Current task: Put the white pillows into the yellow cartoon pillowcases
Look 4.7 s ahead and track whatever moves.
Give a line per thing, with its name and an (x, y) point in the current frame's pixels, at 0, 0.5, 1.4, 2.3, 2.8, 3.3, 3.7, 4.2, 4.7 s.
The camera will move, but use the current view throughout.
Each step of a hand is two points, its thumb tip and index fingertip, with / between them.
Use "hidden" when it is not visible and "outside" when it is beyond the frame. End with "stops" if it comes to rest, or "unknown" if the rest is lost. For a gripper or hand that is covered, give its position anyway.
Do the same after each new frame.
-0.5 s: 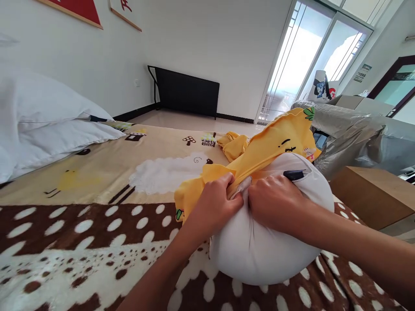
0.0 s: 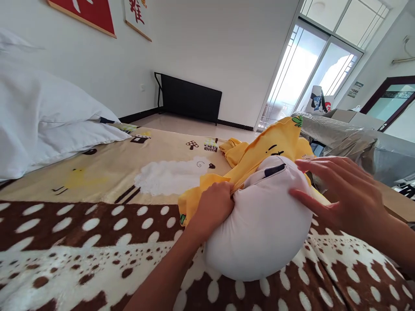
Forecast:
white pillow: (265, 220) (247, 215) (278, 222) (289, 244) (295, 258) (302, 224) (271, 177) (264, 173) (268, 173)
yellow cartoon pillowcase: (256, 160) (253, 152) (269, 166) (289, 186) (301, 196) (296, 176) (267, 150) (267, 143) (256, 149)
left hand: (229, 199)/(228, 204) (232, 182)/(223, 185) (261, 218)/(266, 195) unknown
right hand: (293, 194)/(291, 171) (243, 203)/(255, 202) (278, 184)/(278, 195) unknown

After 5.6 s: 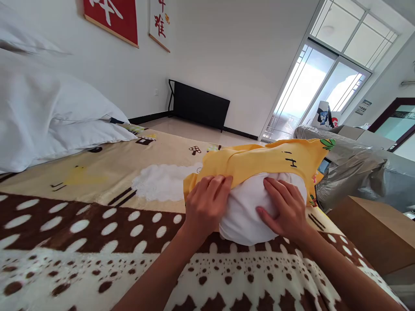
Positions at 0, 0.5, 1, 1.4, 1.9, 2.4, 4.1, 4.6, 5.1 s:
white pillow: (256, 203) (270, 195) (280, 203) (265, 196) (285, 215) (267, 209) (296, 193) (220, 212) (236, 227)
yellow cartoon pillowcase: (256, 164) (254, 168) (241, 169) (235, 165) (221, 170) (200, 156) (179, 183) (134, 176) (160, 179)
left hand: (221, 188)/(232, 180) (229, 191)/(236, 192) (237, 196)/(243, 199) (212, 190)/(214, 194) (215, 203)/(213, 225) (169, 193)/(171, 179) unknown
right hand: (259, 208)/(262, 183) (236, 211)/(235, 190) (234, 193)/(234, 188) (224, 216)/(217, 198) (216, 216)/(205, 203) (185, 202)/(180, 186) (243, 243)/(260, 256) (250, 201)/(253, 200) (278, 163)/(278, 161)

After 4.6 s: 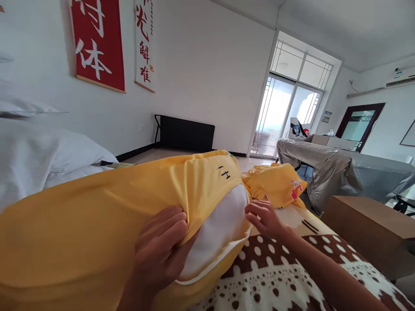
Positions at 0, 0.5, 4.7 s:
white pillow: (217, 229) (235, 245) (255, 293)
yellow cartoon pillowcase: (146, 212) (160, 213) (194, 226)
right hand: (242, 216)/(245, 215) (261, 178)/(261, 177) (318, 198)/(306, 182)

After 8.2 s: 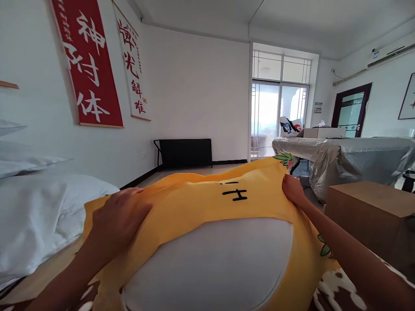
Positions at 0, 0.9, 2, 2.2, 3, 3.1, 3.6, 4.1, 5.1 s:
white pillow: (211, 263) (227, 213) (227, 213) (235, 216) (222, 205) (222, 216) (220, 212) (196, 220) (201, 165)
yellow cartoon pillowcase: (204, 212) (233, 247) (225, 244) (232, 246) (226, 248) (231, 254) (229, 249) (225, 247) (175, 142)
left hand: (145, 202)/(142, 193) (191, 225)/(189, 233) (204, 216)/(195, 228) (211, 220)/(204, 231) (197, 217)/(180, 229) (205, 234)/(190, 242) (221, 226)/(219, 233) (224, 209)/(220, 219) (123, 163)/(117, 182)
right hand: (281, 178)/(280, 184) (268, 218)/(265, 216) (250, 217)/(261, 227) (256, 219)/(264, 230) (254, 205)/(263, 212) (249, 224)/(256, 224) (238, 217)/(242, 222) (235, 213)/(242, 216) (272, 155)/(276, 137)

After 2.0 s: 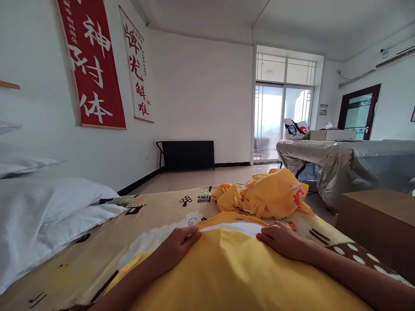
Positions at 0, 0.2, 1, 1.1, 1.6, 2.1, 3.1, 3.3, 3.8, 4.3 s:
white pillow: (230, 228) (239, 230) (225, 220) (224, 232) (222, 226) (194, 233) (198, 173) (206, 220) (209, 267) (202, 300)
yellow cartoon pillowcase: (227, 268) (236, 269) (229, 278) (235, 285) (232, 274) (228, 269) (164, 143) (171, 179) (190, 224) (181, 246)
left hand: (203, 231)/(192, 246) (211, 235)/(202, 248) (193, 236)/(172, 251) (203, 257)/(185, 266) (223, 244)/(220, 252) (227, 221)/(222, 232) (94, 170)/(87, 196) (145, 237)/(138, 245) (155, 298)/(154, 306) outside/(143, 300)
right hand: (258, 233)/(270, 246) (264, 234)/(274, 247) (263, 220)/(273, 227) (256, 243)/(265, 243) (243, 233)/(248, 239) (239, 225)/(247, 229) (286, 160)/(291, 139) (275, 200)/(276, 180) (271, 252)/(272, 254) (290, 178)/(282, 165)

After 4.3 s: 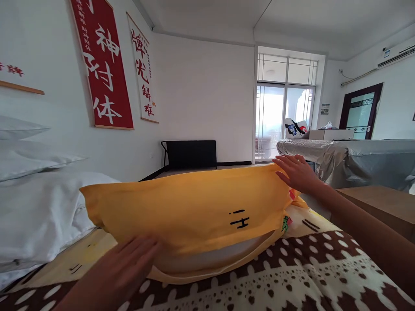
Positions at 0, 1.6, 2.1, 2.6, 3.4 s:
white pillow: (207, 259) (209, 271) (199, 263) (198, 263) (201, 265)
yellow cartoon pillowcase: (191, 220) (200, 230) (187, 220) (189, 222) (193, 220)
left hand: (140, 267)/(166, 255) (147, 183)/(149, 187) unknown
right hand: (279, 171)/(273, 161) (260, 166)/(256, 169) (276, 168)/(269, 167) (269, 171)/(261, 173) (269, 169)/(268, 173)

